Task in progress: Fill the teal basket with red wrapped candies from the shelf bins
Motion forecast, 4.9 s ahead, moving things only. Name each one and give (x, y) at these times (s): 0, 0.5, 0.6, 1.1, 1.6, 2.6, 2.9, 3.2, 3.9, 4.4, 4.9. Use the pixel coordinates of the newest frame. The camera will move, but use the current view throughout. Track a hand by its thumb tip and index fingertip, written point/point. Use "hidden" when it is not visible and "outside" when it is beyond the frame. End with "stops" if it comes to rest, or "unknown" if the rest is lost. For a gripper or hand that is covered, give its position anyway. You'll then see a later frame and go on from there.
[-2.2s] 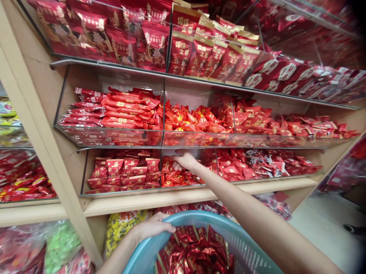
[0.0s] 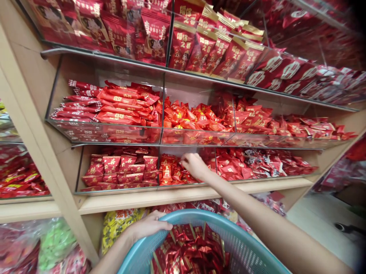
teal plastic basket: (199, 247) (198, 247) (198, 246) (200, 248) (199, 249) (202, 257) (203, 256) (203, 254) (198, 250) (200, 252) outside
small red candy packet: hidden hidden hidden hidden (190, 161) (206, 173) (201, 172) hidden hidden hidden hidden
red-orange candy packet with white label: hidden hidden hidden hidden hidden hidden hidden hidden hidden (180, 157) (180, 254)
right hand: (184, 162)/(182, 164) (191, 169)/(195, 160) (189, 171)/(195, 162) (184, 171)/(185, 170) (194, 157)/(194, 160) (201, 183)/(202, 175) (196, 179)/(200, 174) (187, 167)/(191, 165) (172, 155)/(171, 151) (180, 161)/(179, 152) (190, 270)/(177, 239)

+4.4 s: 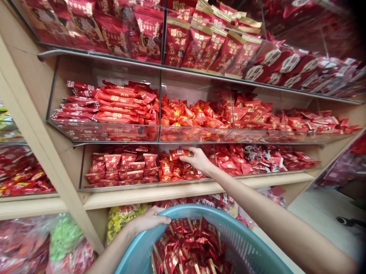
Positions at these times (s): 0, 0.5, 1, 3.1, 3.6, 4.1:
teal plastic basket: (199, 244) outside outside hidden outside hidden
red-orange candy packet with white label: (178, 154) (178, 244) outside outside outside hidden
right hand: (179, 157)/(178, 149) (187, 259)/(176, 231) outside/(164, 262) outside outside (168, 216)/(162, 218)

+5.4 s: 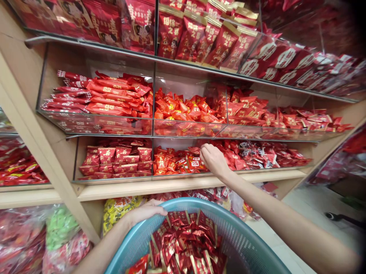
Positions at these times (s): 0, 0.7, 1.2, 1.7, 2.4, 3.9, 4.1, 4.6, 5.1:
teal plastic basket: (194, 241) (195, 241) (189, 234) (193, 236) stops
red-orange candy packet with white label: hidden hidden hidden (180, 145) (185, 166) (186, 166) (187, 165) (185, 166) (192, 166)
right hand: (202, 152)/(201, 155) (194, 163)/(200, 162) (182, 148)/(182, 147) (188, 142)/(186, 146) (194, 164)/(196, 169) (186, 172)/(183, 158) (183, 171)/(182, 158) (184, 169)/(183, 158) (197, 156)/(190, 152)

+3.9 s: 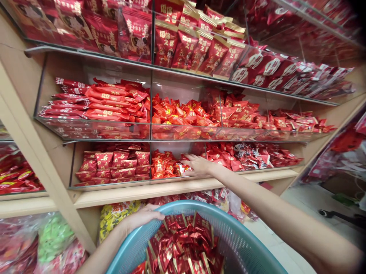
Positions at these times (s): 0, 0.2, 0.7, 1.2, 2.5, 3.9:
right hand: (183, 176)/(181, 161) (181, 174)/(180, 161) (182, 172)/(180, 162) (194, 159)/(187, 155) (187, 167)/(187, 160) (186, 170)/(187, 166)

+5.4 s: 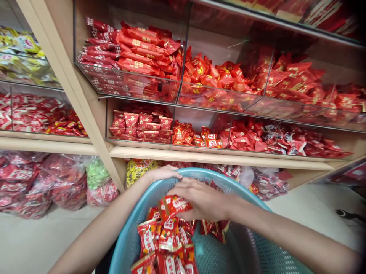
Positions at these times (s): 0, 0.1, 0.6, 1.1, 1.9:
red-orange candy packet with white label: (174, 206) (170, 216) (145, 243) stops
red-orange candy packet with white label: hidden hidden hidden (169, 201) (154, 217)
right hand: (180, 216)/(168, 200) (175, 228)/(164, 210) (146, 266)/(145, 233) (163, 215)/(165, 193) (149, 220)/(152, 202)

